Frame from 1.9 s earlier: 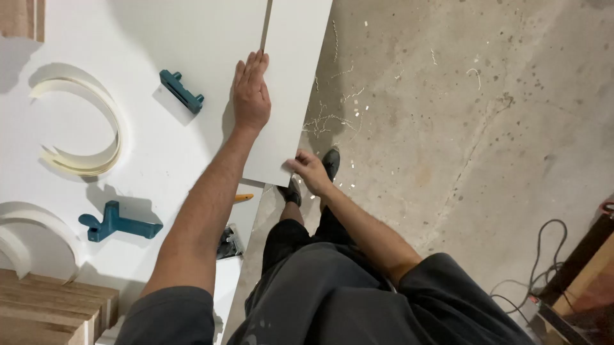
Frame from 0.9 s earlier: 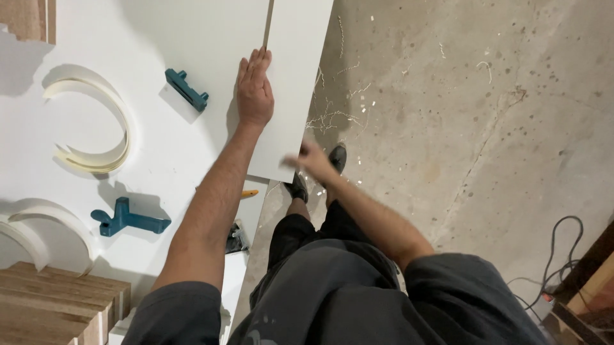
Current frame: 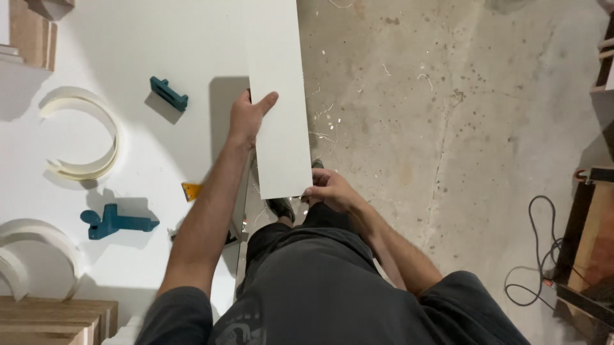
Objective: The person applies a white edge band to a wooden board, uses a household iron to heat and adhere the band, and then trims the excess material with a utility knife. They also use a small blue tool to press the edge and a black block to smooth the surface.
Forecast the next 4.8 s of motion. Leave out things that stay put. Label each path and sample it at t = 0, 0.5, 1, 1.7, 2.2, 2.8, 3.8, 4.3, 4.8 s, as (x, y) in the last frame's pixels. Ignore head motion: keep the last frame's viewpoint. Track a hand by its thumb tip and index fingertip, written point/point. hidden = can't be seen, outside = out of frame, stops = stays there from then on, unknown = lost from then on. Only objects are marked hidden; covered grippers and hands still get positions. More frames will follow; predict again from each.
long white board: (278, 91) (273, 96) (276, 100) (275, 97) (333, 145) (261, 89) (245, 82) (246, 87) (244, 88)
left hand: (279, 94)/(268, 94) (271, 94)/(261, 91) (274, 96)/(266, 97) (275, 95)/(267, 96) (305, 134)/(307, 129) (257, 103)/(242, 82) (249, 92)/(240, 65) (249, 95)/(238, 70) (244, 95)/(235, 71)
right hand: (303, 193)/(300, 179) (305, 194)/(299, 190) (306, 194)/(297, 192) (291, 200)/(295, 197) (357, 102)/(317, 120) (266, 78)/(271, 77) (259, 116)/(263, 116) (199, 241)/(200, 241) (224, 206)/(204, 215)

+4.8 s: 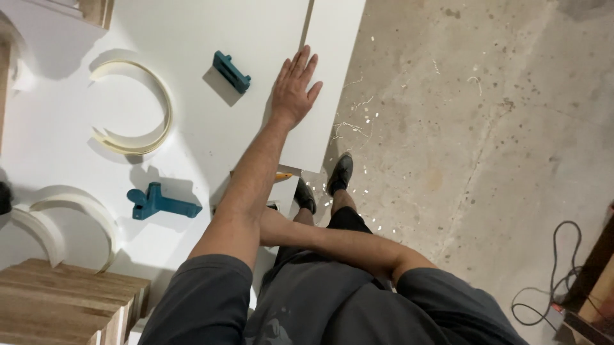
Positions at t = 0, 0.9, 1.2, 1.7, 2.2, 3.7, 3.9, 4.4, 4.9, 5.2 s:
small teal edge trimmer: (231, 72) (334, 109) (332, 179) (327, 175) (351, 89) (229, 163) (225, 160) stops
black sanding block: (263, 222) (263, 222) (263, 222) (263, 222) (263, 222) (263, 222) (259, 224) (286, 224) (330, 167) (335, 141)
right hand: (287, 203)/(263, 209) (325, 113)/(331, 93) (335, 173)/(338, 161) (330, 167)/(335, 155) (351, 79)/(358, 69) (256, 194)/(254, 185) (239, 216)/(239, 206) (295, 224)/(296, 208) (348, 157)/(343, 158) (356, 122)/(347, 126)

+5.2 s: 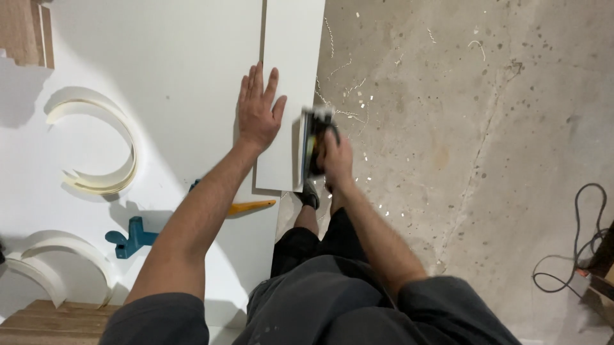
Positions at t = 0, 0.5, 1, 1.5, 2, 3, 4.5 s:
black sanding block: (316, 145) (310, 177) (312, 154) (322, 66) (331, 15) (314, 110) (246, 245)
yellow scraper: (244, 207) (244, 207) (244, 207) (244, 207) (244, 207) (244, 207) (260, 208)
right hand: (329, 129)/(321, 133) (320, 160)/(324, 163) (325, 127)/(323, 134) (334, 51)/(330, 67) outside/(332, 2) (321, 106)/(324, 117) (232, 214)/(234, 222)

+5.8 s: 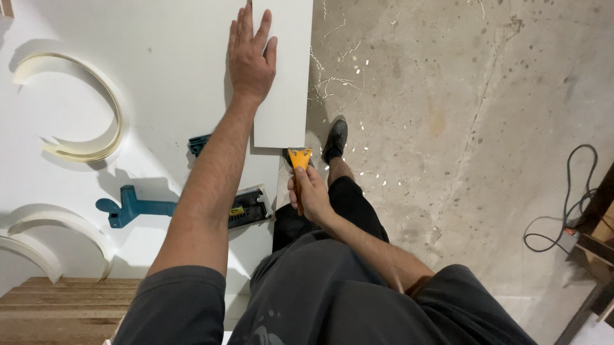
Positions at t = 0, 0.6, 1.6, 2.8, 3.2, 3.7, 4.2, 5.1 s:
long white board: (283, 48) (281, 43) (281, 34) (281, 44) stops
black sanding block: (244, 209) (244, 209) (244, 209) (244, 209) (285, 187) (337, 160) (318, 133) (316, 35)
yellow scraper: (300, 174) (304, 114) outside (271, 191) (244, 166) stops
right hand: (299, 166)/(294, 174) (302, 105)/(297, 113) outside (271, 200)/(272, 188) (232, 216)/(228, 211) (343, 151)/(341, 157) (328, 127)/(325, 125) (322, 24)/(321, 42)

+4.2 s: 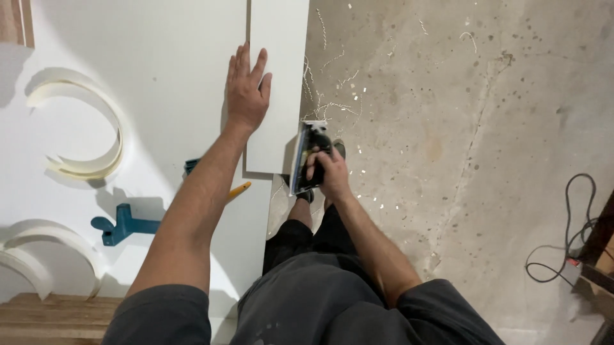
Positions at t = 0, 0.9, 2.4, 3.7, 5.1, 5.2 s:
black sanding block: (310, 158) (309, 68) (316, 15) (300, 63) (301, 105) (299, 136)
left hand: (269, 72)/(264, 49) (265, 72)/(265, 50) (262, 73)/(262, 50) (259, 75)/(254, 52) (268, 78)/(252, 48) (267, 78)/(252, 48)
right hand: (319, 152)/(317, 151) (315, 59)/(314, 75) (324, 5)/(320, 20) (302, 42)/(305, 55) (296, 88)/(305, 79) (294, 126)/(303, 122)

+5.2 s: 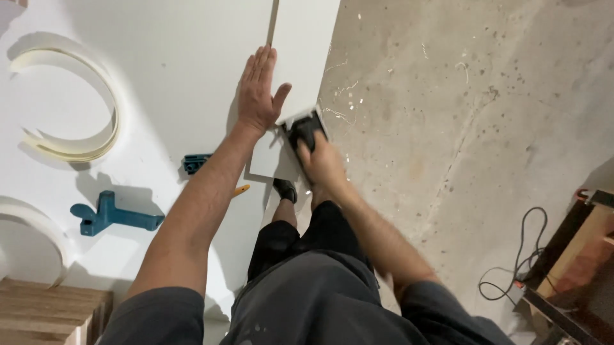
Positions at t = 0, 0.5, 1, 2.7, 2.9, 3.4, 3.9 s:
black sanding block: (307, 142) (310, 134) (350, 16) hidden (302, 148) (316, 60) (239, 228)
left hand: (287, 81)/(273, 45) (282, 71)/(274, 42) (281, 72)/(274, 42) (273, 69)/(269, 43) (267, 71)/(267, 47) (267, 71)/(270, 47) (273, 70)/(272, 46)
right hand: (303, 131)/(311, 127) (304, 140)/(311, 135) (320, 50)/(322, 55) unknown

